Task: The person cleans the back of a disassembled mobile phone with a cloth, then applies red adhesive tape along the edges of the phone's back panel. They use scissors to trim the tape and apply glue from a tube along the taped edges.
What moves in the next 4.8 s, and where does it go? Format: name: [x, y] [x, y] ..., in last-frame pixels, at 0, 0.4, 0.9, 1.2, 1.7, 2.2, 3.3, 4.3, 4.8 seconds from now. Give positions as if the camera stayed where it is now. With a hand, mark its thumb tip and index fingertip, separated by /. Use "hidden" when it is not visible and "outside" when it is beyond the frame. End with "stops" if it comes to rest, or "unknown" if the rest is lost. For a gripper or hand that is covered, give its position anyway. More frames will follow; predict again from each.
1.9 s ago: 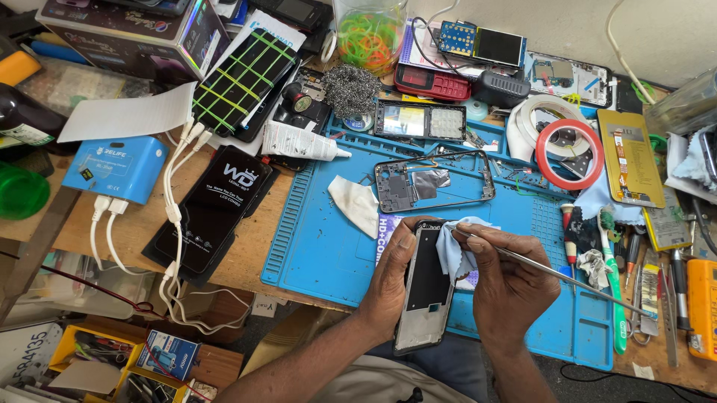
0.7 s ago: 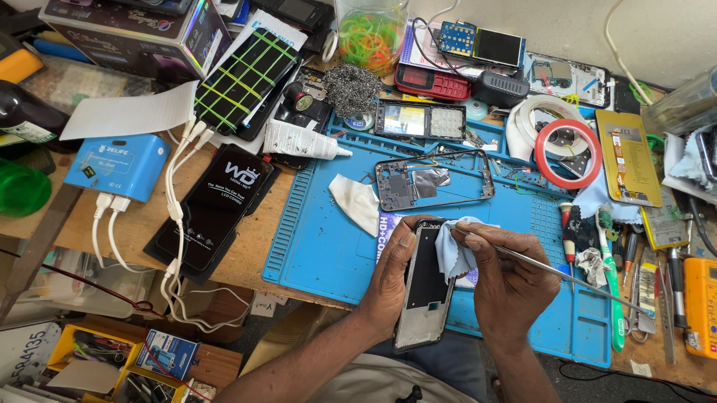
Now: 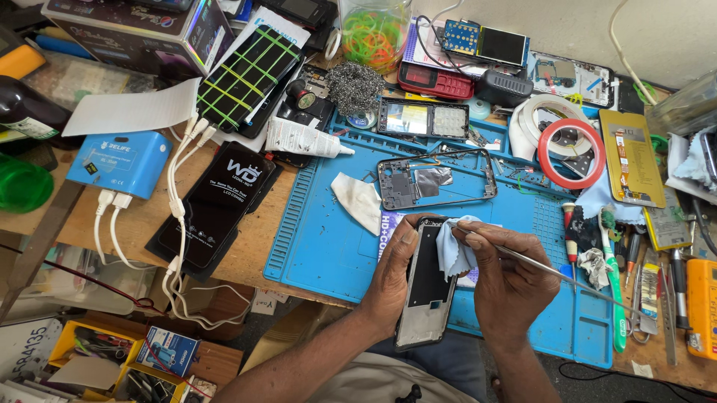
phone body with black and silver back: [427, 285] [427, 285] [427, 286] [429, 285] [430, 281] [433, 282] [425, 283] [443, 269] [454, 261]
light blue cleaning cloth: [457, 246] [459, 247] [475, 246] [457, 243] [455, 240] [448, 235] [539, 220] stops
long thin metal blade tool: [555, 272] [573, 252] [608, 257] [570, 270] [553, 262] [541, 262] [601, 232] hidden hidden
left hand: [408, 232]/[438, 219] [403, 230]/[436, 217] [396, 226]/[443, 229] [397, 223]/[443, 229] [395, 224]/[440, 229] [398, 224]/[448, 222] [396, 223]/[439, 227] [388, 253]/[445, 253] [383, 243]/[386, 203]
right hand: [472, 235]/[481, 230] [500, 229]/[503, 230] [546, 232]/[547, 229] [489, 243]/[490, 233] [471, 239]/[476, 230] [466, 233]/[473, 223] [561, 232]/[560, 216] [561, 273]/[573, 253] [445, 324]/[476, 244]

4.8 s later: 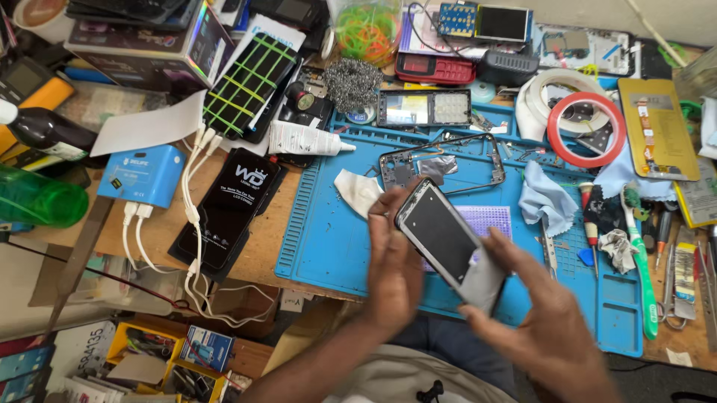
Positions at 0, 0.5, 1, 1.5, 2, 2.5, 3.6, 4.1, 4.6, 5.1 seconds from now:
phone body with black and silver back: [450, 246] [487, 273] [527, 328] [527, 328] [527, 328] [527, 328] [527, 328] [527, 328] [444, 261] [450, 245]
red adhesive tape roll: [586, 129] [586, 129] [601, 131] [583, 192] [516, 221] [497, 318] [466, 358] [412, 324] [310, 257] [310, 245]
black phone midframe: [441, 162] [441, 162] [441, 162] [441, 162] [441, 162] [441, 162] [441, 162] [441, 162] [441, 162] [456, 151]
left hand: [392, 231]/[397, 190] [406, 255]/[390, 187] [418, 267]/[414, 218] [496, 193]/[502, 142] [466, 223]/[473, 202] [464, 287]/[468, 284] [445, 304]/[452, 301] [433, 359]/[399, 257] [338, 295]/[296, 194] [336, 280]/[297, 188]
right hand: [463, 312]/[494, 229] [502, 278]/[498, 202] [573, 167]/[584, 157] [648, 203]/[609, 194] [533, 257]/[526, 235] [511, 321]/[509, 307] [484, 363]/[480, 344] [484, 302]/[508, 241] [466, 274]/[469, 200] [506, 180]/[493, 171]

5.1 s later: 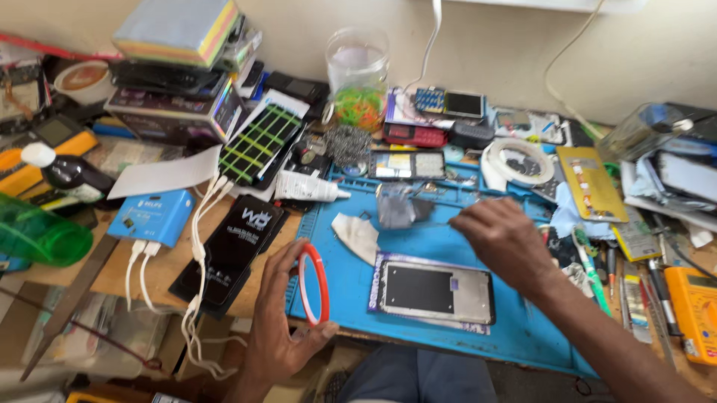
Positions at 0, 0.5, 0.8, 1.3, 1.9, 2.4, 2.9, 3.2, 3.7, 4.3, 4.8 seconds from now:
red adhesive tape roll: [314, 285] [358, 273] [366, 275] [369, 275] hidden hidden hidden hidden hidden hidden hidden
black phone midframe: [426, 208] [426, 168] stops
left hand: [335, 319]/[299, 240] [376, 316]/[355, 229] [383, 319]/[367, 232] [381, 318]/[374, 245] [368, 268]/[376, 252] [397, 261]/[408, 256] [390, 260]/[407, 258] [386, 259]/[381, 257] stops
right hand: [468, 231]/[457, 224] [419, 241]/[407, 230] [401, 263]/[389, 247] [407, 256]/[404, 249] [438, 236]/[426, 238] [479, 261]/[481, 264] [490, 271]/[492, 272] [480, 273]/[486, 273] [475, 274]/[482, 275] [476, 274]/[484, 277] [493, 281]/[496, 281]

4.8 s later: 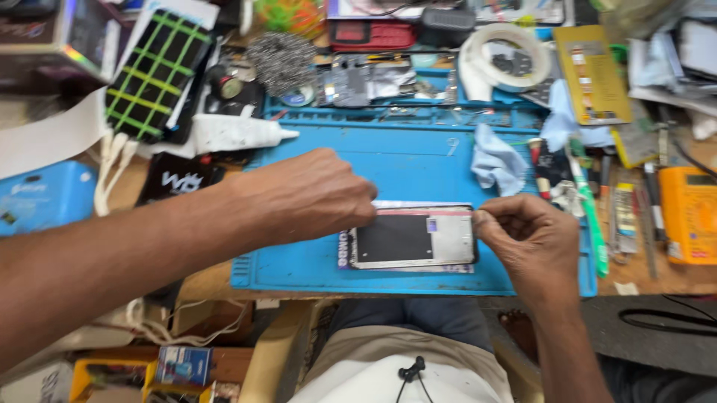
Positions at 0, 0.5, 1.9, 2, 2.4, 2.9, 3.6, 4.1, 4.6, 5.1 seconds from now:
right hand: [478, 216]/[481, 213] [473, 203]/[488, 197] [459, 207]/[469, 195] [460, 208]/[470, 194] [458, 206]/[467, 192] stops

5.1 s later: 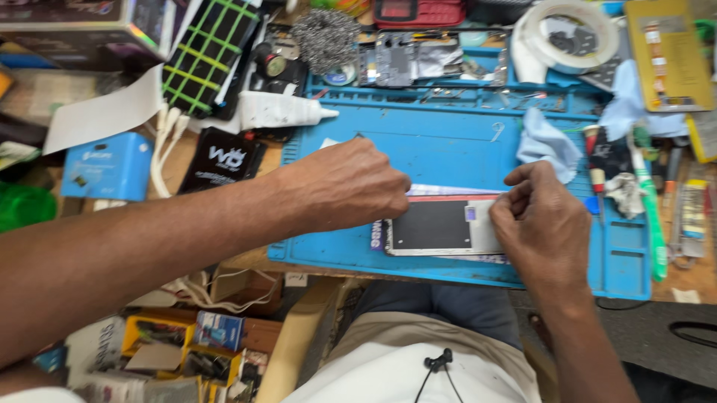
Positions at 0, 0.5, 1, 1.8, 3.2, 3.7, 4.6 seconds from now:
left hand: [377, 203]/[371, 200] [375, 202]/[377, 202] [377, 202]/[379, 202] [377, 195]/[382, 196] [347, 196]/[358, 189] [335, 197]/[355, 186] [329, 203]/[358, 189]
right hand: [503, 198]/[514, 180] [505, 196]/[515, 180] [506, 197]/[515, 175] [544, 205]/[526, 186] [440, 230]/[420, 197] outside [705, 247]/[715, 227]

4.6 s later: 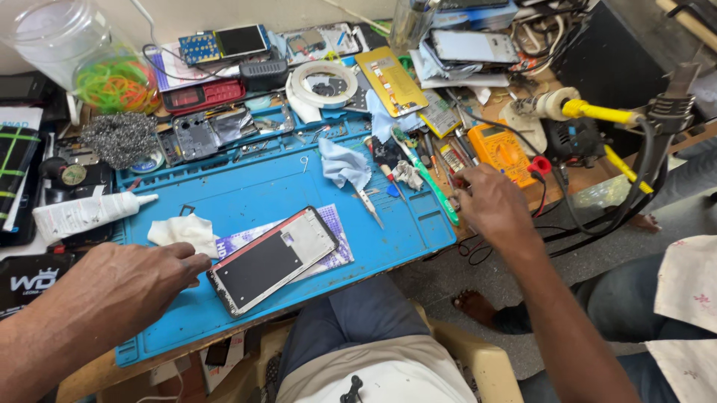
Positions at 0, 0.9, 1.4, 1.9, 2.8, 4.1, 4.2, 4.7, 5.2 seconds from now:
small metal scissors: [454, 185] hidden hidden hidden [257, 279] [245, 278] stops
left hand: [164, 293]/[196, 268] [175, 276]/[184, 274] [205, 291]/[210, 262] [201, 288]/[203, 268] [193, 265]/[203, 271] [192, 274]/[206, 277] [192, 276]/[207, 276] [192, 277]/[206, 278] [186, 274]/[199, 274]
right hand: [462, 192]/[461, 178] [418, 316]/[411, 302] [423, 317]/[413, 301] [439, 305]/[433, 286] [282, 303]/[259, 273] [278, 288]/[266, 279] [276, 289]/[264, 278] [271, 293]/[250, 270] [265, 303]/[245, 274]

